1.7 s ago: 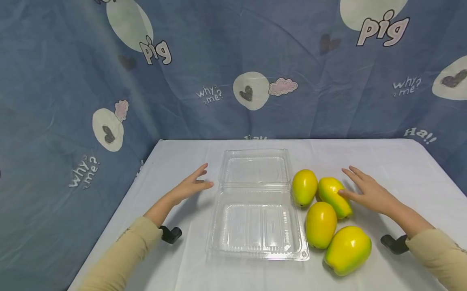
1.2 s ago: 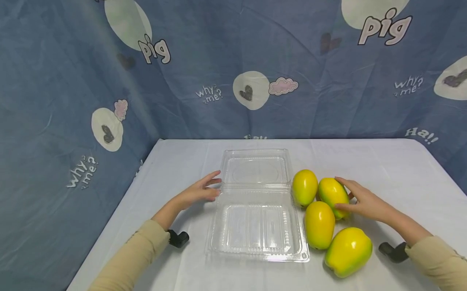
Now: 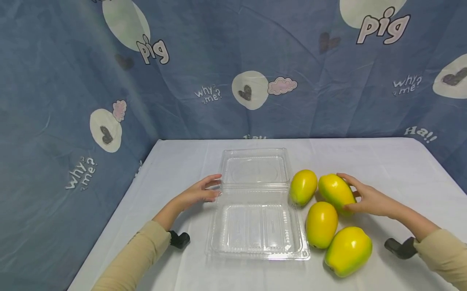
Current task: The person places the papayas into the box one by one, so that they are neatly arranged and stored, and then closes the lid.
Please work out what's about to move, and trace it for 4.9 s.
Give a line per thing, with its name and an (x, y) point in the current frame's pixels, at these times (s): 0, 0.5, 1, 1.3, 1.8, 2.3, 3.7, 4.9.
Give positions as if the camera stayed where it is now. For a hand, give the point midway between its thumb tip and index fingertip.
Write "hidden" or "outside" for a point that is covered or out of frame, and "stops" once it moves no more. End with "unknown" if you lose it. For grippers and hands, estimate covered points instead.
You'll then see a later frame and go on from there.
yellow-green papaya: (336, 192) (339, 184) (321, 182) (309, 185) (291, 194) (277, 202) (275, 213) (275, 213)
right hand: (332, 190) (334, 182) (317, 180) (304, 183) (287, 192) (275, 199) (283, 198) (333, 241)

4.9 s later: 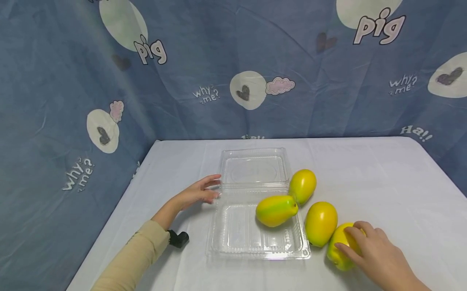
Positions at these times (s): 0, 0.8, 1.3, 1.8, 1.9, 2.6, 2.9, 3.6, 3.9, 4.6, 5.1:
yellow-green papaya: (344, 246) (351, 238) (359, 230) (371, 224) (372, 223) (378, 224) (379, 216) (328, 223) (312, 228) (295, 230) (287, 234)
right hand: (332, 240) (339, 236) (348, 225) (359, 204) (360, 204) (381, 211) (386, 203) (338, 211) (320, 216) (297, 223) (288, 227)

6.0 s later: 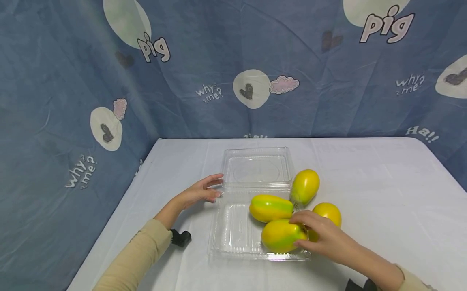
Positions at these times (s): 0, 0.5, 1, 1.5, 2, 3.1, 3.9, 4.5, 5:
yellow-green papaya: (328, 214) (328, 214) (322, 222) (322, 213) (324, 208) (333, 206) (305, 199) (265, 213) (243, 229)
right hand: (283, 232) (302, 217) (312, 215) (311, 215) (312, 209) (327, 201) (309, 196) (265, 209) (241, 225)

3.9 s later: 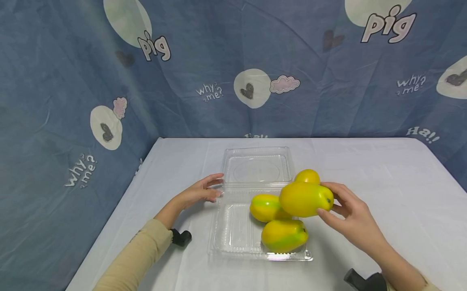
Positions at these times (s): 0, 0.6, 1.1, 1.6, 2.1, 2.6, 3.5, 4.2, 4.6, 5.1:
yellow-green papaya: (306, 199) (265, 213) (243, 229) (241, 235) stops
right hand: (310, 196) (266, 209) (241, 225) (237, 230) (240, 234) (243, 234) (293, 185) (299, 181) stops

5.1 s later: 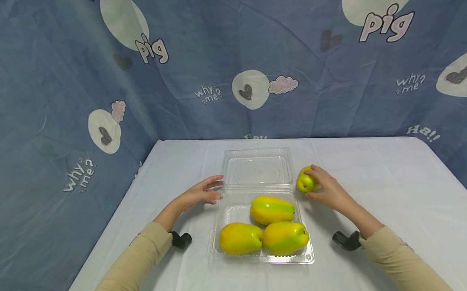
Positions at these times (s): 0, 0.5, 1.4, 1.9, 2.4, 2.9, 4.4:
yellow-green papaya: (307, 180) (309, 179) (315, 174) (312, 169) (296, 172) (277, 180) (237, 206)
right hand: (298, 183) (299, 181) (308, 173) (308, 165) (294, 165) (275, 174) (237, 203)

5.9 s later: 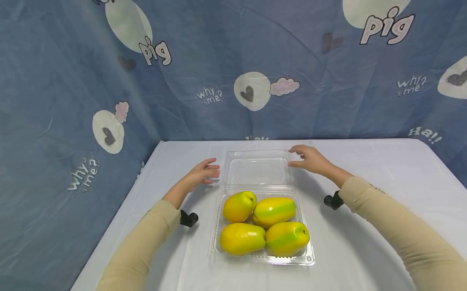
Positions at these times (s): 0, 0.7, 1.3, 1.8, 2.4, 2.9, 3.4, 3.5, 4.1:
clear plastic box's hinged lid: (258, 169) (258, 169) (259, 169) (259, 161) (259, 154) (259, 156) (258, 162) (258, 164) (257, 188)
left hand: (211, 164) (216, 166) (217, 167) (218, 163) (214, 157) (208, 161) (204, 171) (203, 174) (196, 199)
right hand: (281, 158) (286, 162) (284, 163) (287, 156) (290, 152) (294, 155) (300, 162) (301, 165) (304, 193)

